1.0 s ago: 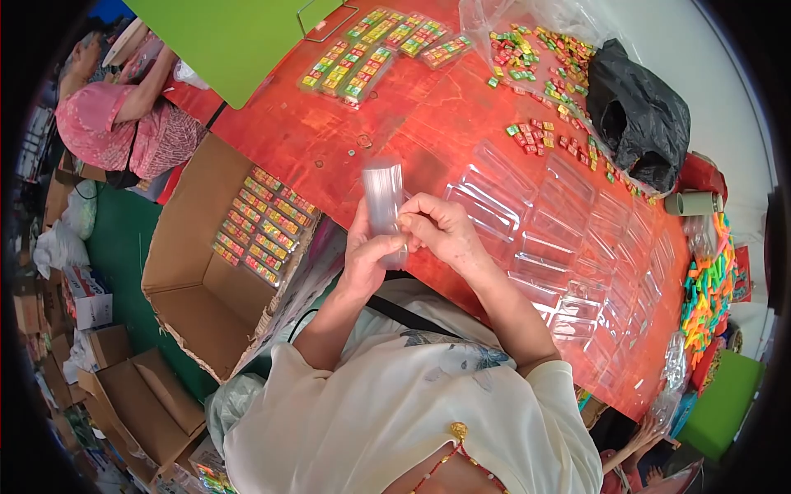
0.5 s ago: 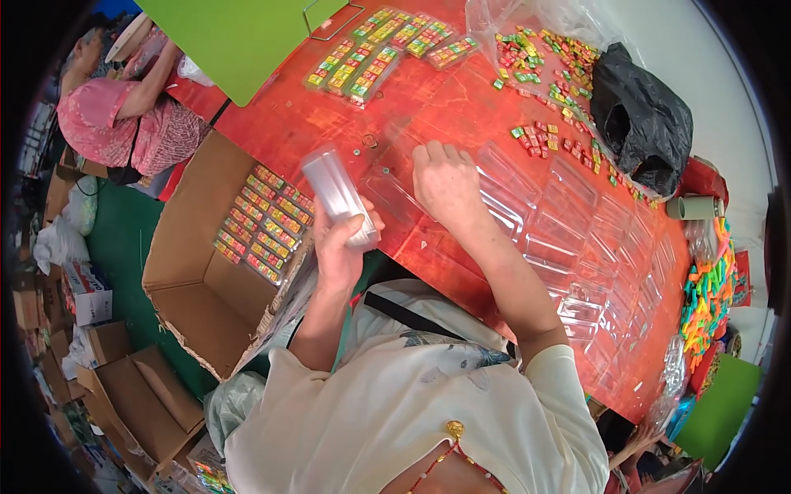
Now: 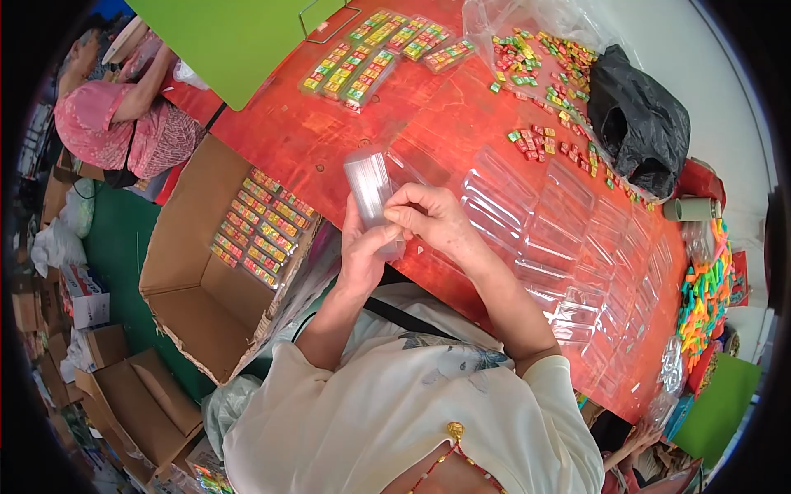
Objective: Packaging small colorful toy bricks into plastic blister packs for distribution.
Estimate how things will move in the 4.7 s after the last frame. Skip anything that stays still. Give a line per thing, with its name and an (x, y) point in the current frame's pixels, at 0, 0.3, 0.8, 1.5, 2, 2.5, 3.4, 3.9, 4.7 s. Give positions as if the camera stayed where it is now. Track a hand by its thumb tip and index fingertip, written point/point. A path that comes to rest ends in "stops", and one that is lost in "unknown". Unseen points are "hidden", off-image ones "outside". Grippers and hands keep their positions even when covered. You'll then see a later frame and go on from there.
stack of clear plastic blister trays: (373, 201) (377, 204) (339, 195) (383, 195) (376, 189) (365, 192) (389, 184) (369, 187) (414, 181)
clear plastic blister tray: hidden hidden (420, 128) (417, 164) stops
clear plastic blister tray: hidden hidden hidden hidden (413, 182) (422, 136) (430, 143) (436, 148) (436, 148)
clear plastic blister tray: hidden hidden hidden hidden hidden hidden (428, 178) (435, 115) (444, 133)
left hand: (391, 226)/(376, 184) (393, 228)/(385, 192) (354, 213)/(350, 187) (402, 220)/(387, 179) (394, 211)/(388, 179) (384, 214)/(376, 183) (397, 202)/(402, 174) (388, 210)/(380, 179) (431, 206)/(422, 166)
right hand: (388, 212)/(388, 214) (395, 212)/(392, 220) (439, 145)/(442, 147) (397, 201)/(397, 201) (429, 174)/(421, 181) (430, 144)/(435, 142) (429, 180)/(424, 186) (444, 122)/(446, 121) (426, 188)/(423, 190)

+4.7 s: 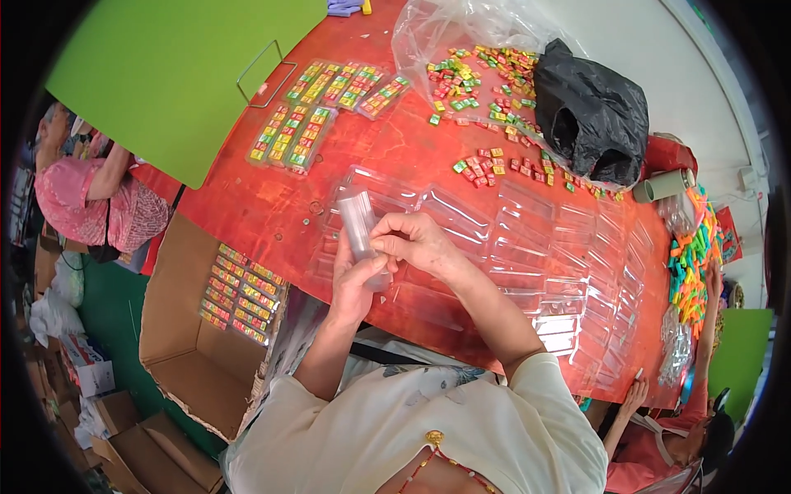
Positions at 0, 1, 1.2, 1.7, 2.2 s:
stack of clear plastic blister trays: (363, 237) (352, 230) (367, 231) (413, 227) (424, 234)
small bunch of red, yellow and green toy bricks: (478, 167) (478, 167) (479, 161) (490, 149) (490, 149)
left hand: (381, 260)/(370, 219) (367, 252)/(362, 219) (384, 251)/(378, 220) (429, 252)/(414, 210) (440, 259)/(431, 218)
right hand: (375, 243)/(373, 244) (433, 179)/(432, 168) (467, 182)/(458, 165) (428, 239)/(423, 237) (437, 241)/(431, 243)

